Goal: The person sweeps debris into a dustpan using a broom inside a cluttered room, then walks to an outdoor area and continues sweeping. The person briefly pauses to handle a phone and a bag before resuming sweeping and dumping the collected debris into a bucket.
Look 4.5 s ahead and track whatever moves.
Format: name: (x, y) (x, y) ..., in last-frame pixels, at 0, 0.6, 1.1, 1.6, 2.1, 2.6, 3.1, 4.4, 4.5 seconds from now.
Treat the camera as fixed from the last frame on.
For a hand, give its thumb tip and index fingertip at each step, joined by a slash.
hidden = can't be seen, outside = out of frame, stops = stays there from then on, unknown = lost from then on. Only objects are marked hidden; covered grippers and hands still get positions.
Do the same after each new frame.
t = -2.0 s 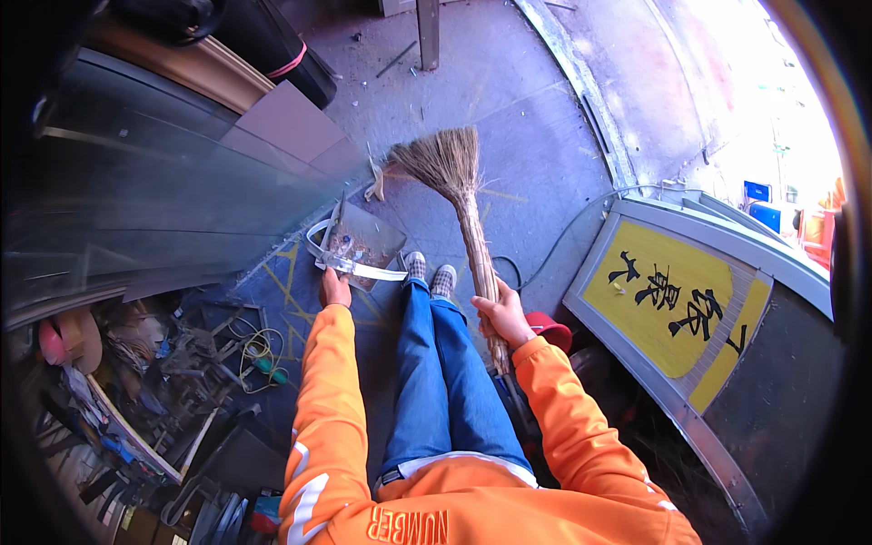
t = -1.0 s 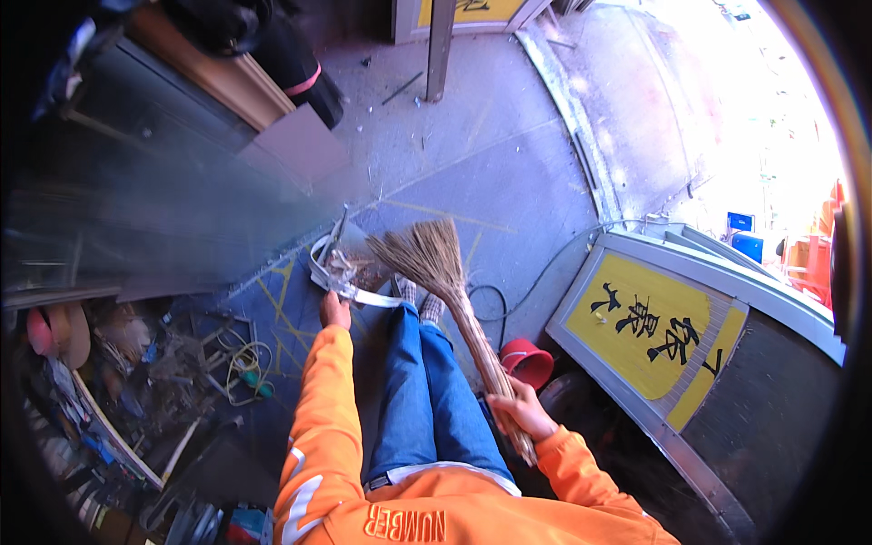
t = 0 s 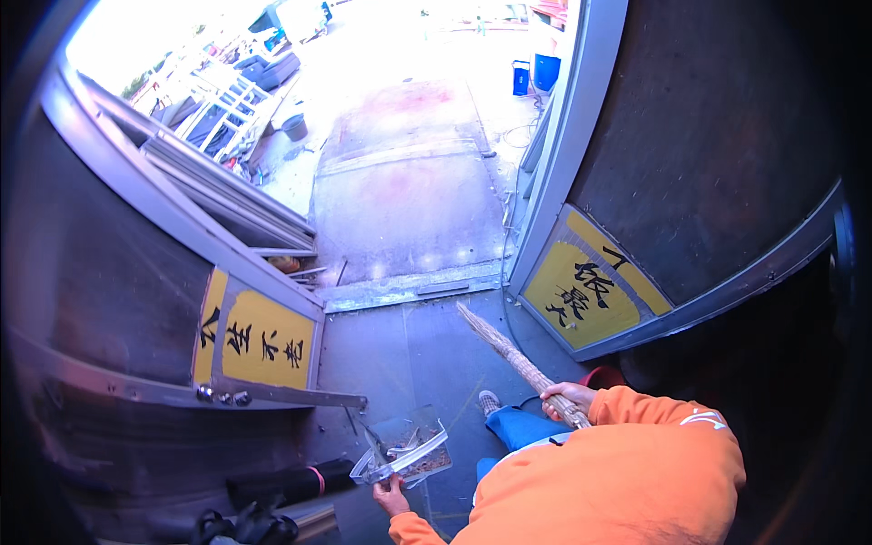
straw hand broom: (515, 357) (468, 256) (466, 192) (454, 143) (462, 115) (474, 104) (484, 112) (474, 132) (472, 131)
metal dustpan with white strap handle: (405, 451) (355, 344) (351, 242) (344, 173) (374, 131) (414, 97) (449, 113) (459, 127) (460, 129)
small gray scrap: (488, 154) (488, 154) (488, 154) (488, 154) (488, 154) (488, 154) (488, 154) (459, 142) (459, 143)
left hand: (391, 475)/(389, 477) (327, 343)/(325, 344) (322, 240)/(320, 242) (325, 175)/(324, 178) (364, 130)/(362, 132) (405, 101)/(403, 100) (438, 114)/(438, 114) (442, 127)/(445, 125) (442, 128)/(444, 126)
right hand: (541, 395)/(544, 400) (484, 289)/(487, 295) (472, 218)/(471, 227) (464, 158)/(463, 166) (471, 124)/(467, 130) (481, 109)/(477, 112) (472, 114)/(471, 118) (455, 126)/(452, 129) (452, 123)/(449, 127)

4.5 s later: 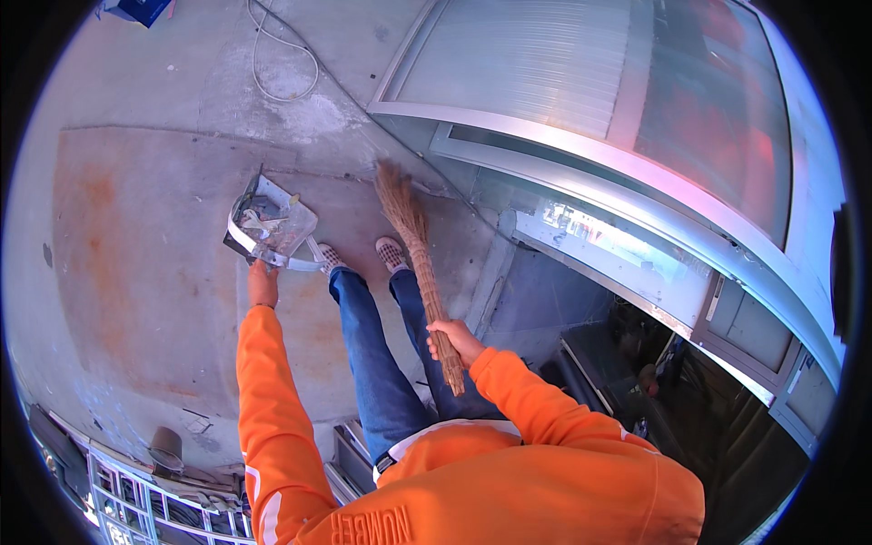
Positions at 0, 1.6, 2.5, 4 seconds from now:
straw hand broom: (421, 266) (419, 137) outside outside
metal dustpan with white strap handle: (275, 222) (190, 245) hidden hidden
small gray scrap: (264, 207) (197, 228) hidden hidden
left hand: (275, 272)/(267, 262) (186, 299)/(174, 295) unknown
right hand: (429, 326)/(432, 331) (477, 239)/(473, 248) (359, 2)/(358, 18) unknown

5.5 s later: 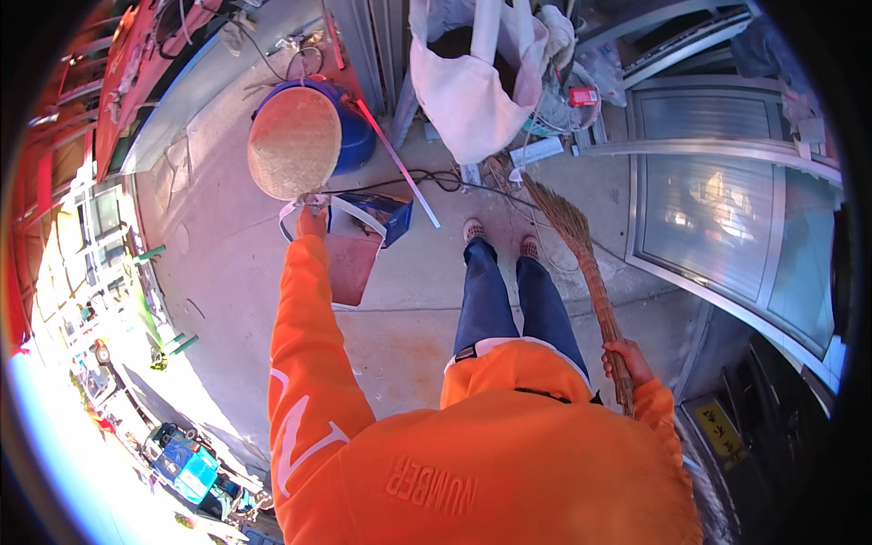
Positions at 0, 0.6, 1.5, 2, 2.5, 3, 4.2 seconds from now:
straw hand broom: (587, 266) (582, 268) (600, 417) (611, 462) (617, 463) (637, 476) (737, 432)
metal dustpan with white strap handle: (343, 255) (372, 280) (365, 352) (432, 378) (578, 340) hidden hidden
left hand: (340, 205)/(330, 206) (327, 265)/(316, 267) (312, 347)/(301, 340) (430, 361)/(416, 351) (560, 340)/(554, 326) unknown
right hand: (608, 349)/(608, 352) (615, 335)/(612, 338) (582, 436)/(577, 438) (592, 474)/(586, 474) (607, 467)/(602, 466) (624, 483)/(622, 480) (727, 442)/(725, 443)

